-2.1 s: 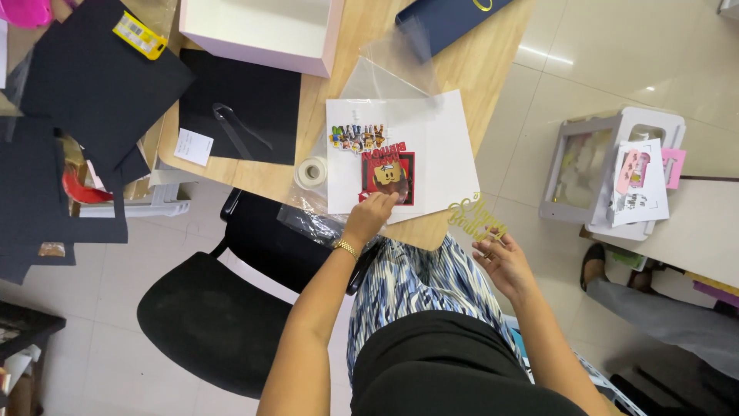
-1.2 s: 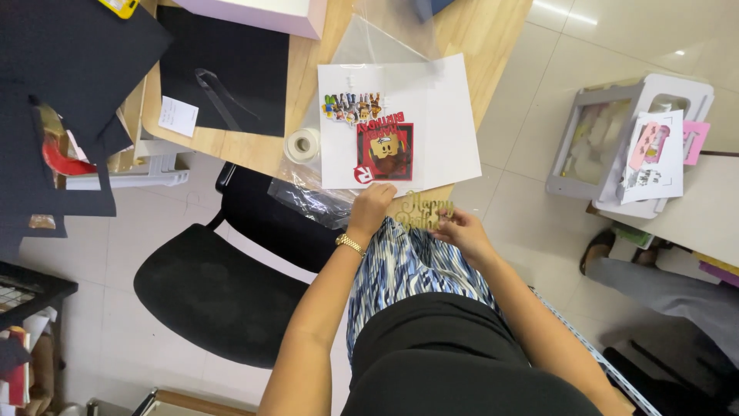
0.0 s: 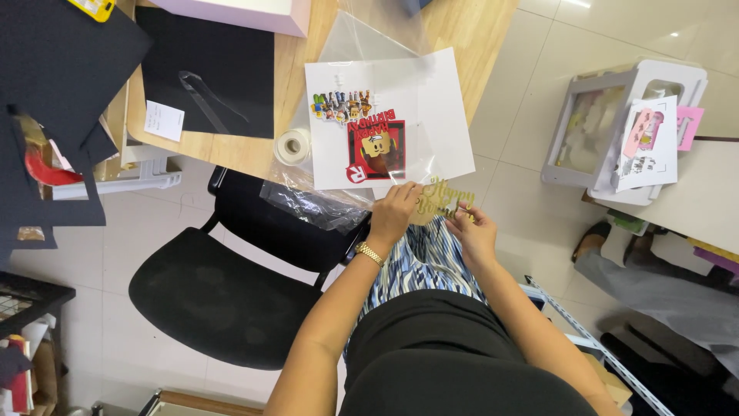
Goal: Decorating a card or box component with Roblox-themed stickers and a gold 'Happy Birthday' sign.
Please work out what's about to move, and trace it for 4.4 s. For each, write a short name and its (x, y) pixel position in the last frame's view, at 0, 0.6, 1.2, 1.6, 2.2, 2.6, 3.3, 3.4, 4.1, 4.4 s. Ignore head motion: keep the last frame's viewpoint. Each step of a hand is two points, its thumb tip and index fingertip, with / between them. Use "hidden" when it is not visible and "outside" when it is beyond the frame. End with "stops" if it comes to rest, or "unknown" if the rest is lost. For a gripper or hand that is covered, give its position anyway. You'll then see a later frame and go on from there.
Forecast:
gold Happy Birthday sign: (441, 201) (440, 202) (444, 201) (439, 201) (431, 180) (428, 177) (434, 172) (432, 173) (422, 174) (424, 178)
narrow clear plastic sleeve: (413, 169) (414, 168) (415, 171) (416, 167) (421, 172) (421, 171) (431, 165) (428, 165) (420, 169) (421, 173)
left hand: (413, 197)/(419, 189) (415, 196)/(422, 184) (417, 199)/(427, 186) (427, 203)/(437, 190) (433, 205)/(442, 192) (433, 207)/(446, 195) (427, 205)/(439, 187) (430, 202)/(440, 189) (433, 207)/(443, 191) (436, 210)/(446, 194)
right hand: (457, 214)/(459, 204) (447, 217)/(452, 210) (450, 214)/(456, 210) (438, 213)/(442, 211) (441, 197)/(440, 203) (441, 193)/(438, 195) (447, 190)/(444, 191) (445, 191)/(443, 193) (436, 188)/(431, 194) (432, 191)/(434, 196)

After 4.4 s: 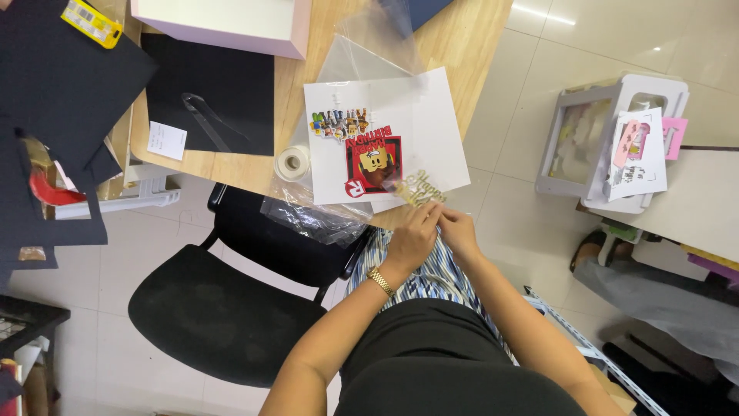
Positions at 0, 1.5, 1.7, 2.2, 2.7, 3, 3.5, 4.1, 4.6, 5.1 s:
gold Happy Birthday sign: (420, 191) (491, 315) (482, 337) (463, 367) (456, 366) (469, 344) (468, 348) (436, 232) (384, 160) (391, 160)
narrow clear plastic sleeve: (417, 186) (496, 330) (491, 355) (463, 393) (466, 392) (466, 403) (447, 394) (316, 288) (222, 247) (310, 73)
left hand: (433, 222)/(443, 206) (447, 315)/(457, 313) (441, 353)/(434, 358) (397, 401)/(369, 348) (386, 390)/(378, 390) (375, 407)/(355, 409) (306, 329)/(322, 348) (280, 282)/(284, 272) (182, 270)/(186, 256) (301, 65)/(302, 50)
right hand: (429, 204)/(430, 209) (528, 327)/(519, 332) (523, 348)/(516, 350) (504, 385)/(495, 381) (499, 380)/(495, 375) (510, 393)/(503, 386) (508, 392)/(502, 389) (465, 255)/(466, 258) (399, 170)/(399, 169) (410, 63)/(427, 45)

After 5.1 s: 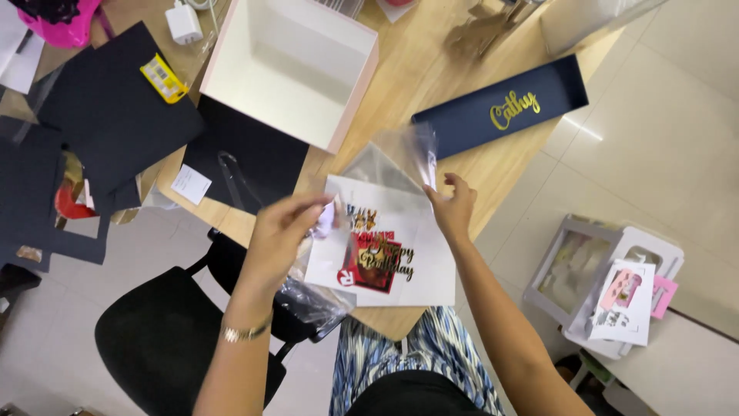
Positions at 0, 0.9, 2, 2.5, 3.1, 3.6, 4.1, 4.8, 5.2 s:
narrow clear plastic sleeve: (327, 220) (398, 93) (390, 97) stops
wide clear plastic sleeve: (409, 157) (459, 146) (403, 236) (346, 310) (322, 343) (328, 374) (322, 347) (293, 325) (287, 327)
left hand: (321, 209)/(326, 195) (384, 112)/(379, 102) (356, 235)/(374, 219) (318, 300)/(314, 276) (286, 339)/(265, 308) (329, 402)/(318, 395) (300, 363)/(308, 353) (266, 356)/(271, 344) (260, 364)/(263, 351)
right hand: (426, 188)/(445, 176) (486, 166)/(482, 160) (425, 245)/(413, 242) (406, 340)/(414, 304) (369, 347)/(383, 322) (341, 368)/(352, 347) (387, 289)/(413, 275) (400, 277)/(414, 275) (403, 272)/(424, 272)

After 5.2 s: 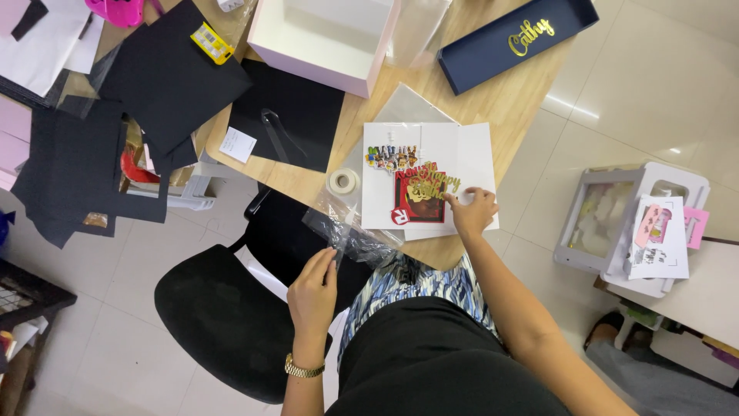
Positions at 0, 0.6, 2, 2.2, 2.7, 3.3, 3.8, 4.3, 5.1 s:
gold Happy Birthday sign: (434, 186) (471, 190) (448, 224) (407, 254) (424, 239) (423, 245) (423, 241) (432, 218) (449, 175)
wide clear plastic sleeve: (352, 231) (356, 230) (356, 216) (373, 213) (381, 220) (387, 224) (390, 225) (393, 232) (457, 173)
left hand: (334, 261)/(335, 249) (333, 262)/(338, 250) (355, 227)/(360, 208) (367, 232)/(373, 207) (387, 239)/(393, 218) (398, 237)/(403, 217) (398, 239)/(405, 217) (398, 244)/(406, 217) (467, 221)/(442, 186)
right hand: (446, 196)/(466, 194) (486, 199)/(494, 200) (464, 240)/(465, 228) (427, 266)/(429, 261) (433, 251)/(440, 250) (408, 248)/(420, 248) (412, 248)/(424, 249) (416, 244)/(413, 235) (477, 186)/(474, 187)

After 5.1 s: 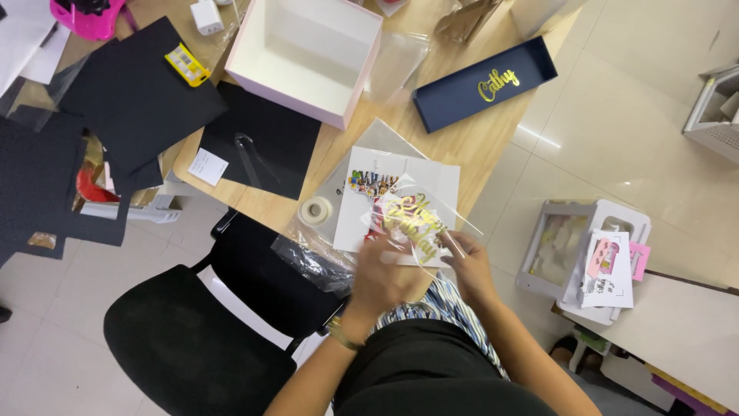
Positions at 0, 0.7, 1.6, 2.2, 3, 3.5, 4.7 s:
gold Happy Birthday sign: (413, 222) (445, 218) (422, 199) (372, 228) (373, 209) (402, 213) (376, 332)
wide clear plastic sleeve: (421, 222) (460, 223) (429, 201) (376, 223) (379, 203) (410, 209) (386, 324)
gold Cathy name sign: (498, 84) (498, 84) (498, 84) (498, 81) (495, 73) (521, 197) (423, 325)
left hand: (428, 272)/(405, 238) (422, 229)/(427, 217) (410, 200)/(412, 200) (367, 244)/(369, 242) (371, 224)/(368, 216) (397, 227)/(399, 218) (380, 319)/(383, 319)
right hand: (440, 233)/(437, 233) (474, 220)/(477, 221) (514, 136)/(509, 138) (494, 82)/(511, 73) (506, 69)/(507, 67) (522, 195)/(521, 190) (437, 341)/(432, 338)

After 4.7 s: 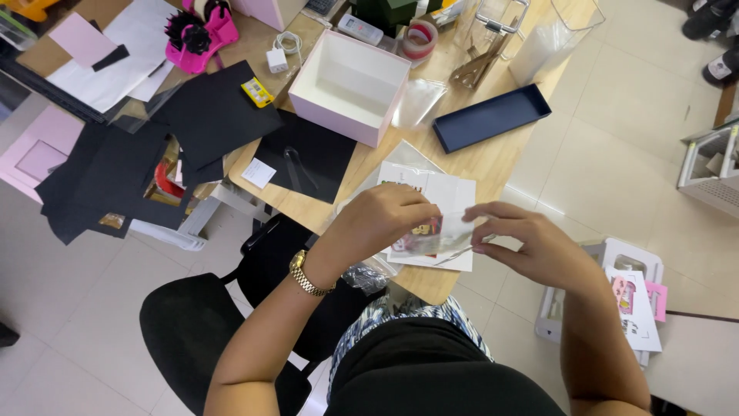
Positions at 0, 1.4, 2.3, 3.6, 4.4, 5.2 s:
gold Happy Birthday sign: (425, 235) (425, 251) hidden (428, 230) (426, 240) (411, 242)
gold Cathy name sign: (462, 245) (476, 204) (460, 212) (486, 225) (464, 253) (456, 224)
left hand: (428, 223)/(431, 222) (445, 206)/(439, 212) (442, 201)/(443, 201) (419, 233)/(413, 211) (417, 237)/(416, 218) (407, 243)/(408, 225)
right hand: (476, 247)/(472, 245) (475, 202)/(471, 195) (460, 214)/(465, 208) (498, 224)/(488, 229) (474, 246)/(471, 245) (484, 234)/(480, 218)

